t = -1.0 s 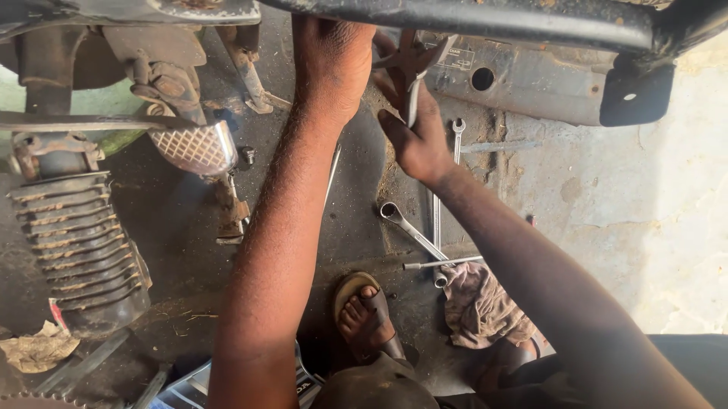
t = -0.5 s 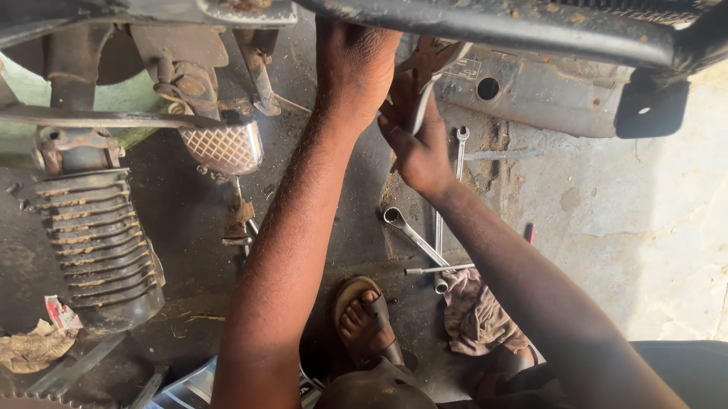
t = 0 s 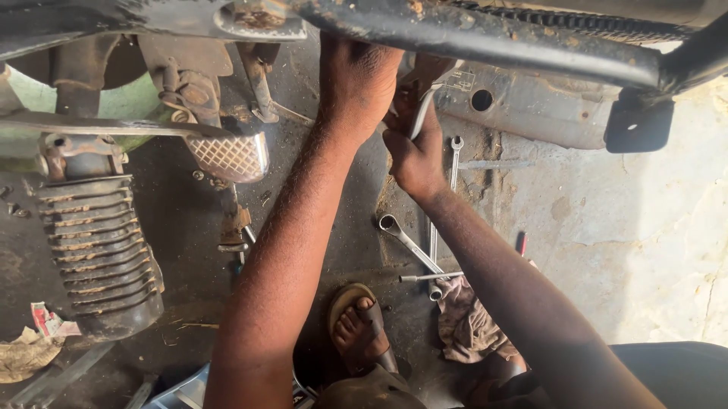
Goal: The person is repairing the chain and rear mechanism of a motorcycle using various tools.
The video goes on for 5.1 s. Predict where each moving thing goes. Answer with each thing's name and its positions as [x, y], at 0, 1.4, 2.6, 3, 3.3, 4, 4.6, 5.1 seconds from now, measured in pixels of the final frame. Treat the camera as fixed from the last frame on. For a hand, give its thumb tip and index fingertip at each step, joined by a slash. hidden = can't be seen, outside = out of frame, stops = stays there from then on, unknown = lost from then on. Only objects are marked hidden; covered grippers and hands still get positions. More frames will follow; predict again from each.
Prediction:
metal pliers: [423, 97] [460, 93] [455, 90] [455, 90] [454, 89] [450, 90] [433, 88] [438, 78]
left hand: [409, 25]/[394, 10] [412, 21]/[402, 46] [404, 29]/[402, 44] [400, 29]/[398, 47] [396, 29]/[396, 50] [401, 27]/[399, 43] [404, 27]/[404, 39] [409, 24]/[400, 48]
right hand: [387, 134]/[406, 71] [439, 120]/[436, 90] [424, 114]/[421, 32] [424, 123]/[422, 32] [424, 120]/[422, 36] [425, 121]/[416, 69] [403, 91]/[397, 53] [415, 86]/[414, 64]

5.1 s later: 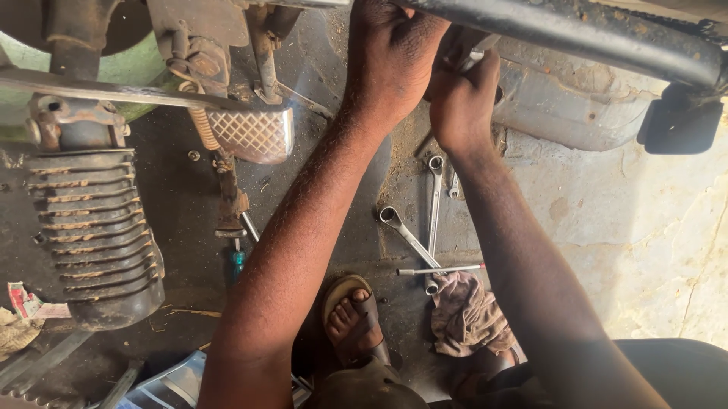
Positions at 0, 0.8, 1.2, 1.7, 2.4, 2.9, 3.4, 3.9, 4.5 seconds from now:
metal pliers: [466, 66] [467, 89] [448, 125] [457, 88] [448, 90] [450, 85] [463, 81] [476, 77] [451, 205]
left hand: [453, 3]/[436, 29] [471, 25]/outside [477, 33]/[465, 18] [475, 42]/[463, 24] [462, 59]/[445, 39] [458, 59]/[443, 38] [450, 58]/[439, 43] [449, 43]/[437, 39] [370, 237]/[358, 211]
right hand: [441, 73]/[443, 49] [452, 73]/[425, 66] [437, 147]/[424, 128] [436, 111]/[448, 48] [436, 95]/[444, 52] [444, 83]/[443, 54] [451, 79]/[450, 66] [492, 89]/[490, 66] [472, 242]/[473, 205]

